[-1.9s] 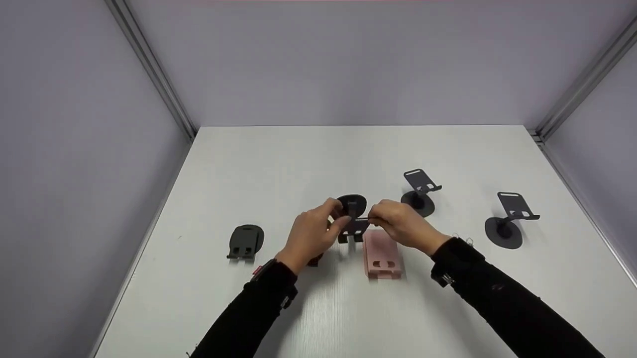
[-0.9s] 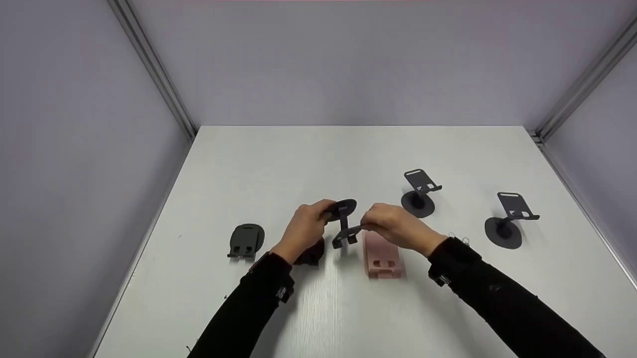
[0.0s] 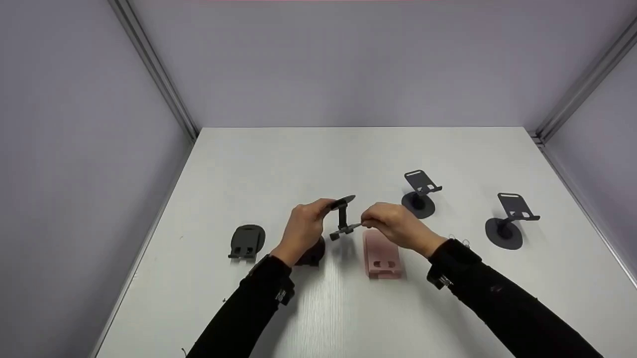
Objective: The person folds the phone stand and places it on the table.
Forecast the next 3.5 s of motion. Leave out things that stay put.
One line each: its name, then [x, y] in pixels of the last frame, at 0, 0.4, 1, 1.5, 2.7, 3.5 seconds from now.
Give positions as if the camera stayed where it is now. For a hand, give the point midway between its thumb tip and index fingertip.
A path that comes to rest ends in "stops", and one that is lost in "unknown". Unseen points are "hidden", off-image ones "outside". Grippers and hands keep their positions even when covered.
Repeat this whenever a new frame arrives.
dark gray folding phone stand: [342, 217] [342, 217] [342, 218] [344, 221] [350, 229] [345, 224]
left hand: [333, 206] [334, 206] [332, 208] [335, 211] [341, 219] [332, 214]

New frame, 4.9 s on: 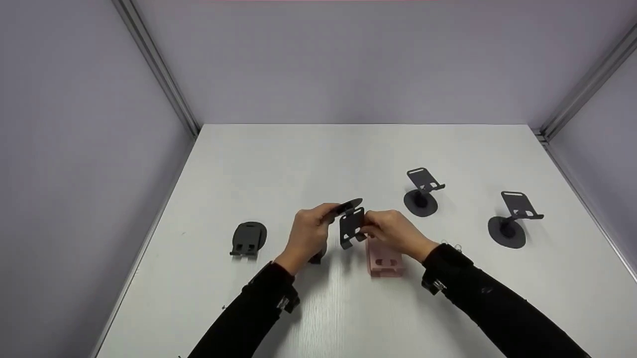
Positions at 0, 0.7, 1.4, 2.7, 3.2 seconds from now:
dark gray folding phone stand: [350, 221] [352, 222] [354, 218] [350, 207] [364, 193]
right hand: [362, 231] [361, 229] [360, 227] [362, 223] [372, 212]

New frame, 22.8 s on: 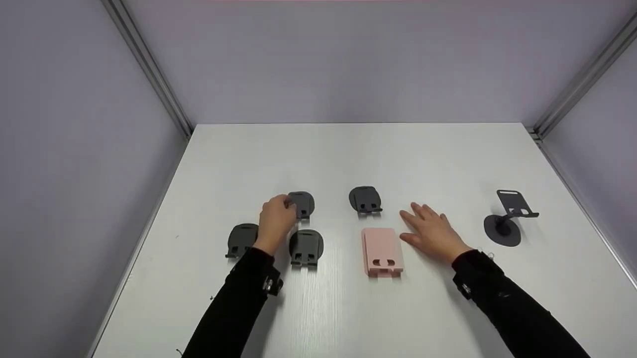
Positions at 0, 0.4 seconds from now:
left hand: [292, 202] [309, 205]

